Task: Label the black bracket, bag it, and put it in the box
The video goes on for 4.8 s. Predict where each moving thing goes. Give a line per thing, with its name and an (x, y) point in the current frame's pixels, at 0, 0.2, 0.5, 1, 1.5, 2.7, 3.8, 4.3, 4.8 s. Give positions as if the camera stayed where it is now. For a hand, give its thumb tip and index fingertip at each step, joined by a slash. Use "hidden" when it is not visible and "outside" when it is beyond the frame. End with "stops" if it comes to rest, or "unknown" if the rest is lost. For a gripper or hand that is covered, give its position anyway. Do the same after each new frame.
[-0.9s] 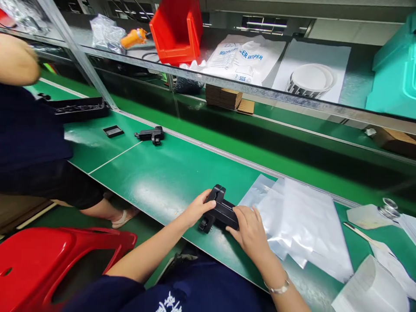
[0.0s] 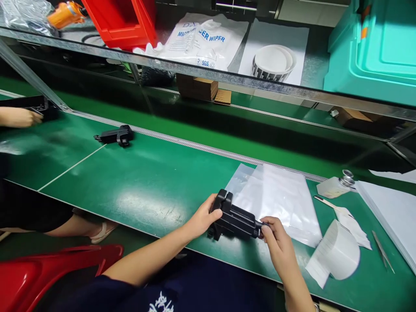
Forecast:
black bracket: (234, 220) (239, 222) (246, 229) (244, 233) (244, 225) (240, 228) (241, 225) (239, 221) (243, 216)
left hand: (222, 209)/(225, 200) (222, 216)/(228, 200) (225, 237)/(232, 208) (230, 247)/(237, 217) (224, 230)/(228, 205) (226, 228)/(226, 203) (228, 234)/(224, 205) (225, 218)/(225, 201) (227, 204)/(232, 196)
right hand: (263, 229)/(260, 223) (265, 239)/(266, 220) (256, 244)/(260, 224) (254, 245)/(256, 221) (271, 247)/(273, 224) (275, 242)/(274, 231) (272, 233)/(269, 226) (276, 231)/(265, 225) (270, 220)/(263, 222)

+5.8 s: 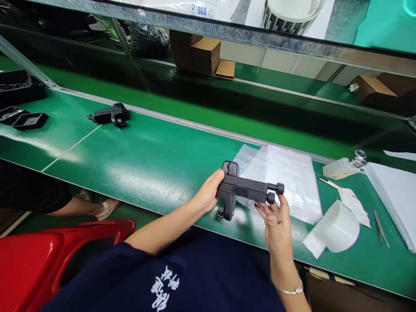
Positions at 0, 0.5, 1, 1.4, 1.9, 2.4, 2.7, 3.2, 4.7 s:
black bracket: (242, 189) (255, 212) (262, 211) (249, 205) (231, 206) (221, 189) (233, 192) stops
white label backing strip: (334, 230) (334, 230) (334, 230) (334, 230) (334, 230) (334, 230) (334, 230) (311, 236) (308, 233)
small barcode label: hidden hidden hidden hidden hidden hidden hidden (334, 223) outside
left hand: (230, 173)/(235, 173) (249, 204)/(254, 179) (235, 222)/(246, 184) (229, 187)/(240, 194) (231, 181)/(238, 185) (223, 171)/(221, 168) (234, 174)/(230, 164) (343, 228)/(335, 210) (340, 230)/(336, 223)
right hand: (265, 212)/(271, 192) (266, 204)/(261, 201) (273, 224)/(278, 205) (273, 213)/(269, 206) (238, 219)/(247, 206) (363, 238)/(359, 233) (370, 226)/(356, 219) (328, 243)/(328, 231) (378, 283)/outside

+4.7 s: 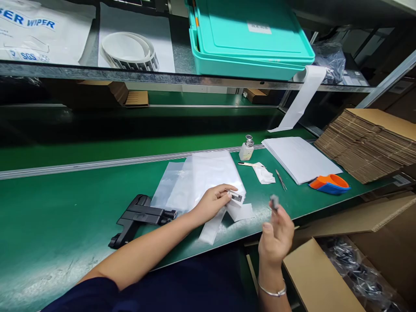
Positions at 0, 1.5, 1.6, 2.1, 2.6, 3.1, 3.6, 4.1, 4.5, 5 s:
black bracket: (141, 217) (134, 227) (132, 228) (132, 227) (133, 227) (132, 227) (137, 226) (145, 223) (137, 227) (220, 193)
white label backing strip: (229, 211) (244, 200) stops
small barcode label: (274, 203) (158, 224) (157, 224) (158, 224) (158, 224) (157, 224) (159, 224) (163, 224) (156, 227) (231, 195)
left hand: (235, 196)/(238, 192) (146, 217)/(150, 205) (145, 217)/(151, 205) (146, 218)/(151, 205) (146, 218)/(151, 205) (144, 218)/(148, 204) (150, 236)/(158, 228) (152, 243)/(157, 231) (128, 205)/(138, 204) (179, 219)/(185, 216)
right hand: (259, 219)/(270, 207) (161, 215)/(165, 221) (161, 215)/(166, 222) (161, 215)/(165, 222) (161, 215)/(165, 222) (160, 215)/(165, 222) (168, 215)/(170, 207) (177, 221)/(173, 209) (172, 228)/(168, 210) (233, 207)/(248, 193)

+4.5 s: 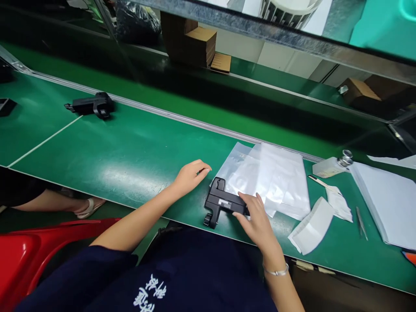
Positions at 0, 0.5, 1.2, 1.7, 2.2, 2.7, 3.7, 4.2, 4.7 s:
black bracket: (224, 202) (306, 212) (288, 208) (296, 210) (302, 212) (296, 212) (266, 222) (261, 219) (303, 251)
small barcode label: (225, 204) (310, 218) (291, 213) (299, 216) (304, 219) (299, 218) (275, 212) (269, 211) (261, 211)
clear plastic bag: (234, 171) (234, 171) (243, 169) (240, 165) (239, 166) (236, 173) (225, 170) (221, 170) (219, 169)
left hand: (207, 171)/(211, 173) (234, 203)/(238, 202) (233, 193)/(238, 190) (229, 179)/(230, 181) (223, 188)/(228, 190) (227, 163)/(225, 166) (224, 191)/(224, 193) stops
right hand: (237, 213)/(239, 196) (311, 233)/(335, 228) (300, 229)/(316, 221) (307, 233)/(328, 225) (311, 235)/(338, 230) (307, 234)/(332, 228) (289, 226)/(299, 213) (284, 226)/(297, 213) (310, 235)/(293, 213)

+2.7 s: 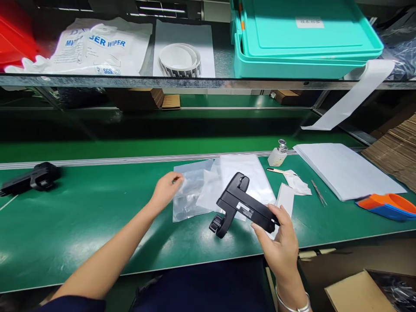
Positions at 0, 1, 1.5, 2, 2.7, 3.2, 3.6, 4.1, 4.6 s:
black bracket: (242, 205) (225, 226) (221, 225) (270, 238) (213, 226) (198, 227) (186, 227) (178, 257) (202, 253)
small barcode label: (245, 210) (230, 213) (226, 214) (222, 217) (217, 221) (199, 222) (186, 223) hidden hidden
clear plastic bag: (195, 191) (184, 193) (180, 194) (177, 193) (180, 196) (169, 213) (190, 232) (187, 258) (205, 262)
left hand: (185, 185)/(186, 188) (192, 213)/(195, 215) (190, 213)/(193, 215) (191, 211)/(194, 214) (194, 214)/(199, 210) (222, 226)/(232, 218) (238, 248)/(252, 242) (178, 251)/(190, 235) (201, 256)/(210, 208)
right hand: (256, 221)/(267, 206) (242, 220)/(250, 205) (239, 222)/(250, 205) (270, 220)/(256, 206) (228, 226)/(232, 214) unknown

